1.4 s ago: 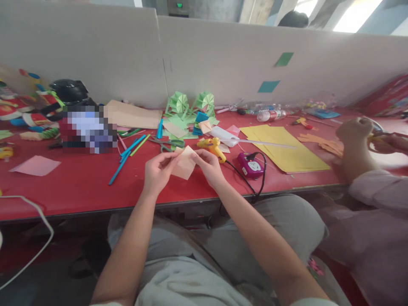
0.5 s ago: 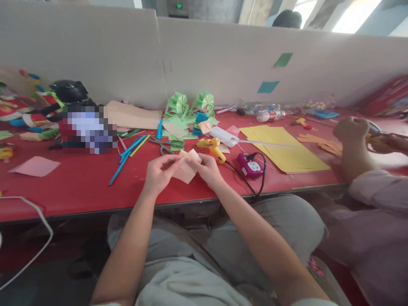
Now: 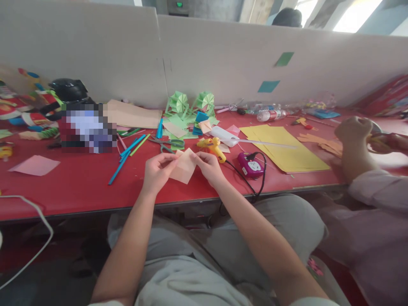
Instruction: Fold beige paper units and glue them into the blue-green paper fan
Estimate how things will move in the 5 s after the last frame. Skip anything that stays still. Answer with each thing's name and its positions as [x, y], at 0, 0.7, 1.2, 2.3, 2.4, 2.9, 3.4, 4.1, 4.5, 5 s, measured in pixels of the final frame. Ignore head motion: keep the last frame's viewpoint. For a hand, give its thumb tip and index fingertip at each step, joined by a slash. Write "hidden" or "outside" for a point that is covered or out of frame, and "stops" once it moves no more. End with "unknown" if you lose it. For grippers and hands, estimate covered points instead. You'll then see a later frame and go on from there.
beige origami paper: [184, 167] [185, 164] [194, 169] [190, 174] [192, 172] [192, 170] [190, 172] [185, 169] [185, 168] [183, 161]
left hand: [180, 160]/[177, 159] [183, 161]/[172, 155] [201, 163]/[194, 161] [192, 158]/[188, 163] [193, 157]/[190, 161] [194, 164]/[189, 166] [193, 165]/[187, 169] [185, 163]/[185, 161] [186, 162]/[184, 160] [185, 157]/[182, 155]
right hand: [191, 153]/[192, 163] [193, 154]/[197, 165] [197, 159]/[204, 167] [193, 161]/[200, 169] [194, 160]/[201, 168] [197, 157]/[203, 166] [195, 156]/[197, 164] [190, 153]/[189, 161] [187, 155]/[194, 164] [187, 152]/[192, 162]

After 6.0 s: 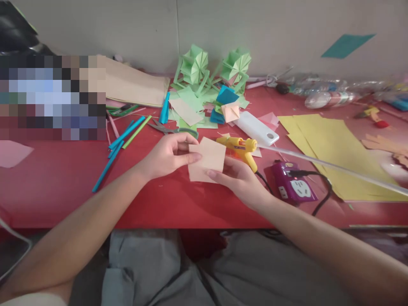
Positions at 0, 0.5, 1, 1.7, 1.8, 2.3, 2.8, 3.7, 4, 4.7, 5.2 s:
beige origami paper: [207, 160] [206, 159] [201, 159] [205, 157] [203, 157] [199, 158] [195, 169] [196, 185] [194, 171] [197, 161] [200, 161]
left hand: [205, 158]/[198, 150] [194, 157]/[196, 132] [188, 148]/[194, 144] [198, 153]/[193, 143] [198, 154]/[193, 139] [194, 152]/[191, 148] [201, 165]/[199, 155] [206, 178]/[203, 173] [199, 158]/[196, 154] [194, 159]/[195, 147] [196, 167]/[198, 155]
right hand: [208, 172]/[208, 167] [212, 181]/[211, 144] [195, 182]/[200, 147] [219, 154]/[222, 142] [221, 154]/[220, 147] [215, 157]/[211, 150] [208, 171]/[200, 167] [203, 176]/[206, 171] [204, 168]/[202, 152] [206, 170]/[203, 167] [215, 170]/[210, 166]

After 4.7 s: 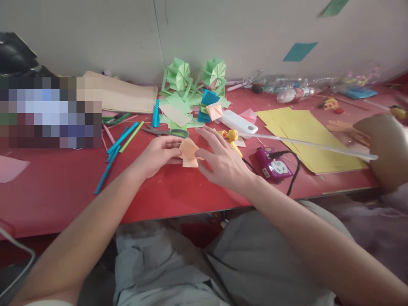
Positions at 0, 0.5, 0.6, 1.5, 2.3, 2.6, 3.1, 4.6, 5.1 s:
beige origami paper: [189, 154] [193, 154] [193, 155] [190, 159] [190, 156] [194, 156] [198, 153] [198, 154] [193, 153]
left hand: [186, 152]/[187, 143] [189, 158]/[190, 149] [189, 159]/[191, 150] [191, 157]/[193, 154] [194, 148]/[192, 152] [195, 155]/[197, 153] [190, 155]/[193, 148] [193, 161]/[191, 148] [187, 157]/[185, 147]
right hand: [198, 160]/[195, 159] [207, 161]/[202, 158] [207, 163]/[203, 160] [198, 160]/[197, 165] [201, 161]/[190, 161] [197, 160]/[191, 157] [199, 156]/[202, 158] [199, 154]/[202, 149] [193, 152]/[195, 152]

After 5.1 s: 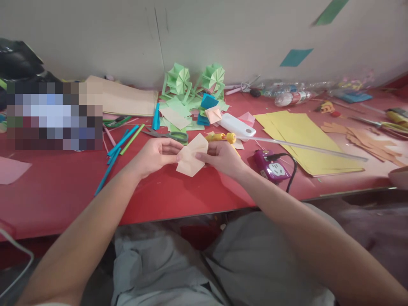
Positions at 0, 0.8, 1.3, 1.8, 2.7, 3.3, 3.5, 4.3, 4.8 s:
beige origami paper: [193, 156] [189, 151] [195, 151] [190, 154] [188, 143] [192, 149] [190, 150] [189, 154] [190, 137]
left hand: [186, 159]/[185, 149] [188, 153]/[184, 146] [194, 155]/[189, 149] [188, 161]/[185, 154] [180, 151]/[182, 151] [189, 153]/[186, 152] [191, 154]/[183, 144] [191, 149]/[186, 147] [181, 140]/[179, 132]
right hand: [192, 155]/[194, 154] [189, 155]/[198, 156] [190, 153]/[193, 159] [188, 157]/[191, 164] [193, 145]/[195, 152] [194, 151]/[200, 157] [194, 152]/[200, 157] [192, 153]/[191, 152] [196, 143]/[206, 137]

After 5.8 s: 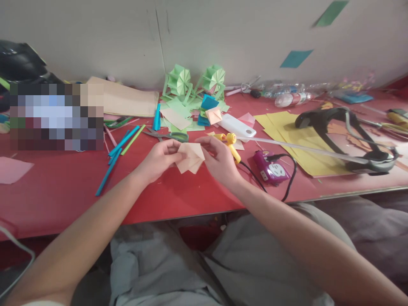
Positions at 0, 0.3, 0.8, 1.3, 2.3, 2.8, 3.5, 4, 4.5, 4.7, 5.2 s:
beige origami paper: [190, 157] [190, 152] [194, 158] [184, 160] [191, 158] [194, 164] [195, 161] [193, 151] [199, 148] [200, 147] [197, 154]
left hand: [190, 154]/[186, 149] [189, 150]/[186, 146] [191, 151]/[189, 154] [183, 145]/[181, 149] [185, 151]/[186, 152] [195, 159]/[191, 159] [193, 155]/[188, 160] [191, 150]/[187, 156] [200, 156]/[203, 157] [202, 151]/[199, 142] [198, 151]/[192, 151]
right hand: [200, 146]/[196, 145] [197, 145]/[197, 149] [192, 150]/[196, 156] [192, 163]/[192, 164] [196, 149]/[199, 144] [191, 153]/[188, 149] [198, 151]/[195, 148] [195, 149]/[201, 157] [199, 144]/[200, 150] [200, 142]/[200, 147] [195, 146]/[198, 152]

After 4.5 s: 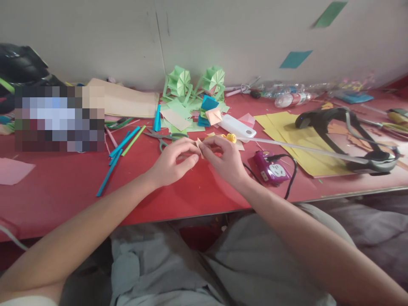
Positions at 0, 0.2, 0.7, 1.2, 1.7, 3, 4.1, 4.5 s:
beige origami paper: [199, 149] [200, 148] [198, 154] [197, 149] [199, 143] [200, 144] [195, 151] [188, 154]
left hand: [200, 156]/[203, 157] [202, 151]/[199, 142] [198, 151]/[193, 152] [194, 147]/[188, 147] [188, 144]/[192, 146] [193, 144]/[189, 142] [194, 156]/[191, 145] [195, 156]/[193, 150]
right hand: [199, 144]/[200, 150] [201, 143]/[201, 148] [195, 147]/[198, 152] [199, 151]/[207, 146] [202, 149]/[206, 142] [199, 146]/[196, 149] [193, 155]/[192, 159] [193, 153]/[199, 163]

